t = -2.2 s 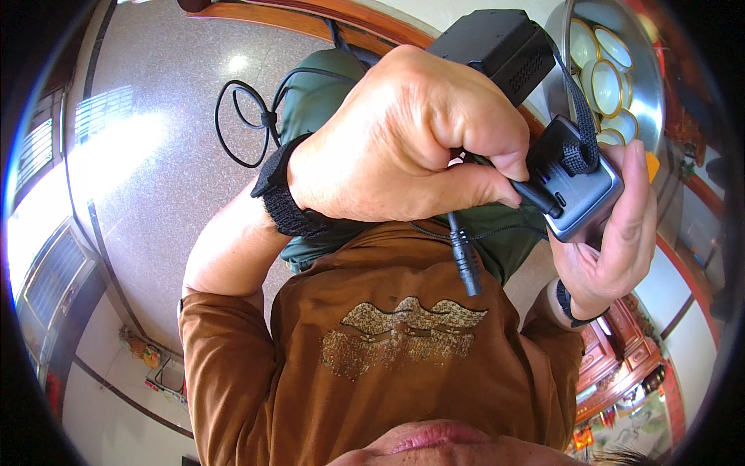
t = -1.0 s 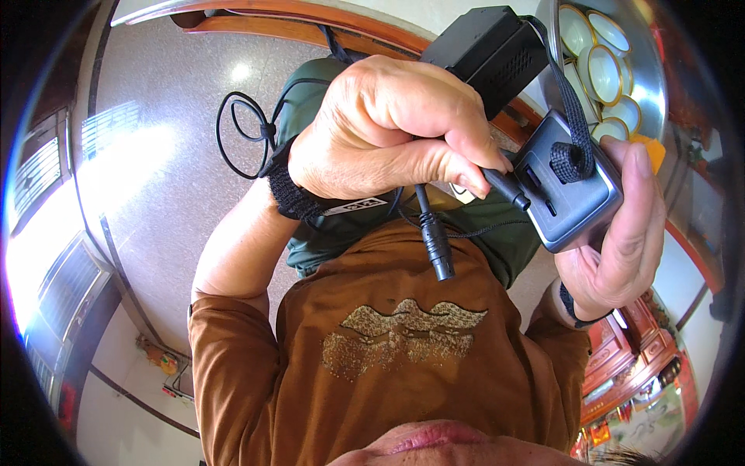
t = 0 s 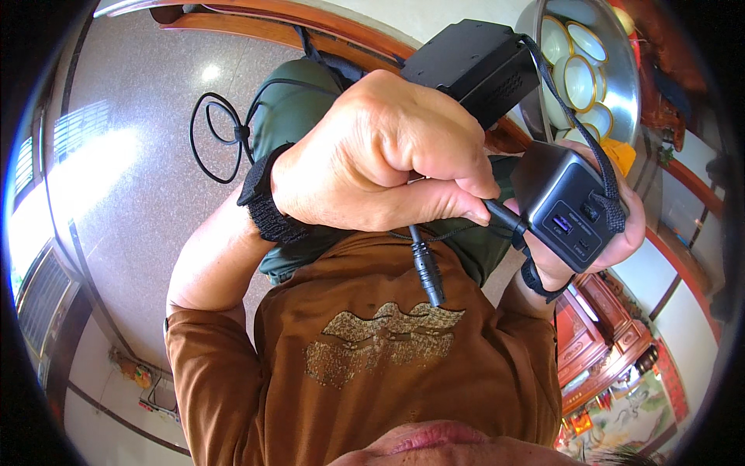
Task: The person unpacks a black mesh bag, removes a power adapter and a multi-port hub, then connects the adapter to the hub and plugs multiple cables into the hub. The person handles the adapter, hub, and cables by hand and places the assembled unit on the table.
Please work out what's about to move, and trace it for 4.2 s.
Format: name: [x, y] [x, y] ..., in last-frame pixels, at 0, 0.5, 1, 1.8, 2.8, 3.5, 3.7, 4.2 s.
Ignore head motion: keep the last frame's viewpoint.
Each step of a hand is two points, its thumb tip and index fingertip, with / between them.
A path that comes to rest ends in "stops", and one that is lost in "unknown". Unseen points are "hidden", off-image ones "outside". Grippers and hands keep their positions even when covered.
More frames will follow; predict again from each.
dark grey multi-port hub (power bank): [563, 207] [570, 211] [563, 206] [561, 184] [587, 129] [585, 130] [573, 134] [561, 177]
black boxy power adapter: [471, 70] [475, 75] [461, 70] [460, 60] [392, 36] [378, 37] [392, 27] [466, 55]
black cable with round connectors: [426, 268] [424, 270] [429, 266] [418, 226] [432, 227] [446, 257] [436, 245] [409, 258]
left hand: [475, 233]/[485, 197] [481, 227]/[489, 190] [487, 214]/[484, 183] [485, 163]/[478, 150] [476, 152]/[469, 139] [498, 182]/[488, 156] [482, 158]/[477, 141] [473, 223]/[461, 191]
right hand: [508, 209]/[618, 172] [514, 201]/[617, 172] [511, 201]/[619, 168] [555, 237]/[586, 131] [614, 99]/[540, 64] [587, 94]/[509, 54] [603, 105]/[518, 58] [593, 205]/[558, 84]

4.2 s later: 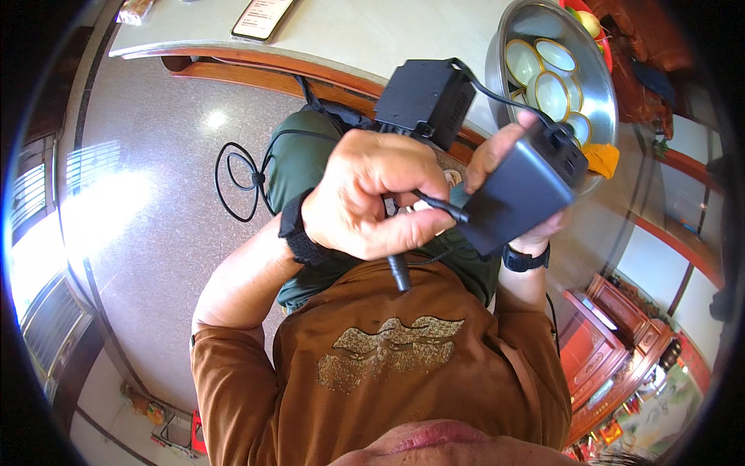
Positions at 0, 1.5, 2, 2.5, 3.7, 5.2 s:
dark grey multi-port hub (power bank): [524, 186] [562, 173] [554, 164] [548, 197] [497, 253] [525, 235]
black boxy power adapter: [425, 103] [425, 114] [377, 106] [370, 100] [415, 123] [363, 109]
black cable with round connectors: [398, 266] [365, 262] [434, 235] [430, 265] [440, 266] [478, 263]
left hand: [445, 232]/[435, 210] [462, 210]/[452, 147] [452, 182]/[456, 151] [444, 187]/[452, 158] [477, 247]/[483, 210] [442, 218]/[445, 191]
right hand: [554, 203]/[513, 107] [606, 167]/[534, 93] [544, 129]/[516, 119] [561, 171]/[484, 160] [533, 260]/[454, 179] [526, 281]/[544, 164]

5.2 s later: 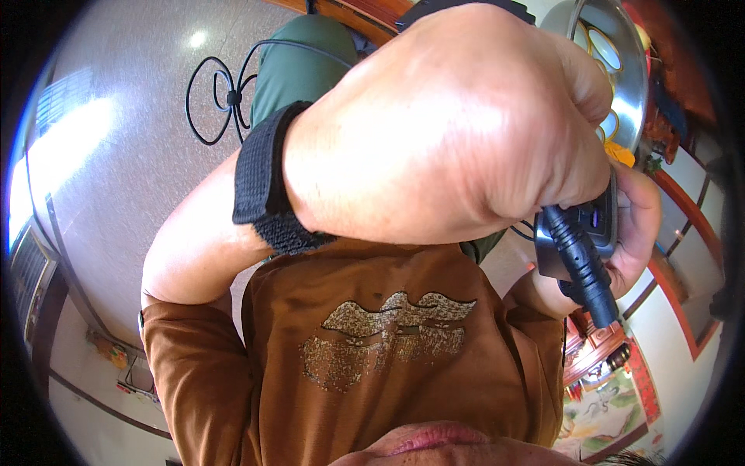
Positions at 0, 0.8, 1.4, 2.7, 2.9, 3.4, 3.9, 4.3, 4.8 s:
dark grey multi-port hub (power bank): [584, 227] [591, 203] [576, 233] [538, 210] [538, 212] [537, 226] [535, 225] [532, 227] [524, 225]
black boxy power adapter: [466, 7] [443, 19] [458, 30] [502, 41] [487, 38] [447, 32] [432, 31] [423, 18] [429, 30]
black cable with round connectors: [580, 266] [559, 288] [528, 293] [549, 202] [579, 210] [589, 232] [601, 194] [592, 202] [591, 229]
left hand: [536, 189]/[560, 159] [511, 196]/[539, 172] [502, 210]/[541, 196] [519, 156]/[547, 148] [522, 157]/[547, 150] [538, 168]/[572, 181] [541, 168]/[563, 147] [529, 158]/[567, 150] [532, 174]/[569, 183]
right hand: [576, 279]/[617, 160] [559, 261]/[603, 145] [538, 254]/[589, 163] [559, 247]/[555, 137] [560, 243]/[555, 137] [578, 226]/[532, 142] [632, 237]/[535, 141] [593, 230]/[528, 151] [571, 211]/[521, 140]

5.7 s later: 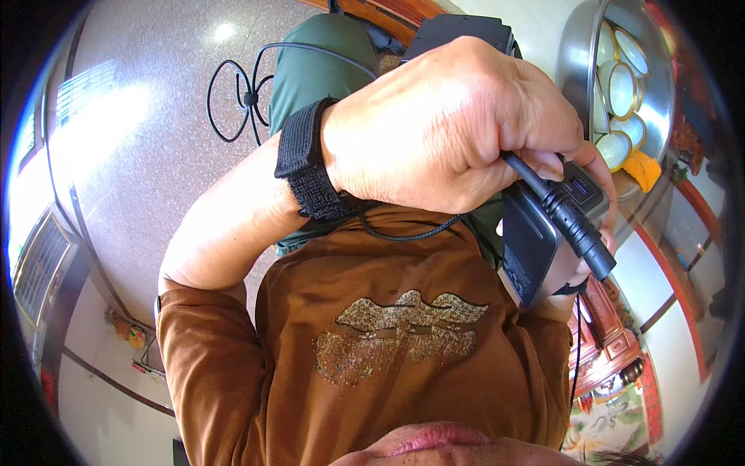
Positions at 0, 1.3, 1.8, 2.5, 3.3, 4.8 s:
dark grey multi-port hub (power bank): [547, 231] [545, 213] [525, 221] [527, 220] [526, 211] [551, 281]
black boxy power adapter: [463, 33] [532, 75] [493, 32] [555, 71] [577, 87] [556, 110]
black cable with round connectors: [577, 233] outside [613, 121] [581, 167] [588, 177] [583, 222]
left hand: [553, 175]/[548, 161] outside/[505, 62] [584, 156]/[557, 111] [578, 189]/[558, 154] [580, 199]/[568, 160] [555, 231]/[592, 198]
right hand: [609, 242]/[545, 140] [590, 232]/[535, 141] [561, 261]/[536, 150] [548, 262]/[539, 160] [534, 263]/[553, 161] [556, 334]/[596, 240]

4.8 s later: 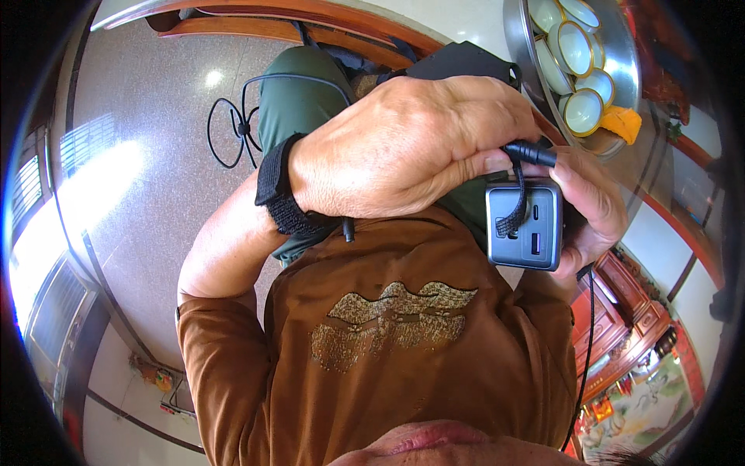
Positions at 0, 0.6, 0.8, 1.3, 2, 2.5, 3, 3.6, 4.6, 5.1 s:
dark grey multi-port hub (power bank): [524, 224] [525, 214] [516, 215] [533, 212] [582, 190] [593, 191] [585, 214] [557, 199] [565, 174] [567, 175]
black boxy power adapter: [468, 64] [435, 47] [438, 46] [436, 52] [427, 57] [422, 60] [448, 85] [446, 74] [433, 35] [424, 28]
black cable with round connectors: [530, 153] [516, 155] [522, 150] [510, 158] [498, 85] [535, 154] [547, 221] [531, 219] [522, 137] [516, 133]
left hand: [503, 166]/[534, 130] [497, 194]/[498, 143] [494, 170]/[505, 134] [484, 173]/[513, 145] [500, 93]/[492, 92] [520, 201]/[538, 162] [531, 245]/[555, 174] [527, 228]/[559, 152] [500, 156]/[501, 131] [493, 152]/[500, 123]
right hand: [549, 281]/[554, 169] [544, 288]/[553, 154] [566, 281]/[552, 146] [584, 272]/[547, 135] [556, 225]/[642, 158] [554, 223]/[641, 178] [575, 248]/[571, 187] [538, 202]/[557, 140] [545, 172]/[603, 129] [551, 161]/[597, 124]

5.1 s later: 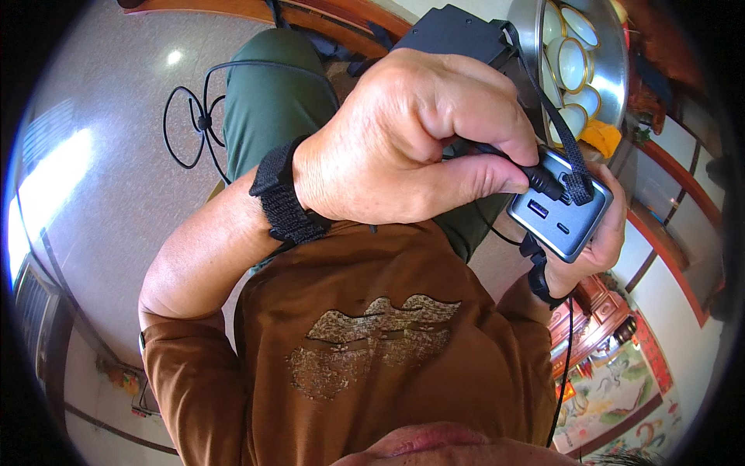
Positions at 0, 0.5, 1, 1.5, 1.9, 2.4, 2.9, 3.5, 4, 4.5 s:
dark grey multi-port hub (power bank): [561, 204] [561, 203] [544, 190] [550, 201] [551, 199] [557, 189] [551, 193] [539, 198] [524, 198] [542, 197]
black boxy power adapter: [460, 37] [461, 35] [440, 35] [433, 48] [436, 50] [436, 46] [436, 42] [462, 36] [458, 32] [430, 40]
black cable with round connectors: [541, 179] [529, 181] [508, 183] hidden hidden hidden hidden [527, 174] hidden hidden
left hand: [514, 195]/[526, 166] [506, 193]/[516, 166] [475, 177]/[489, 167] [476, 203]/[508, 189] [475, 195]/[505, 174] unknown
right hand: [545, 185]/[600, 161] [545, 184]/[593, 157] [511, 202]/[589, 151] [509, 208]/[580, 158] [502, 217]/[560, 155] [496, 221]/[555, 147] [492, 225]/[549, 150] [495, 241]/[543, 146] [486, 223]/[552, 146] [489, 212]/[548, 150]

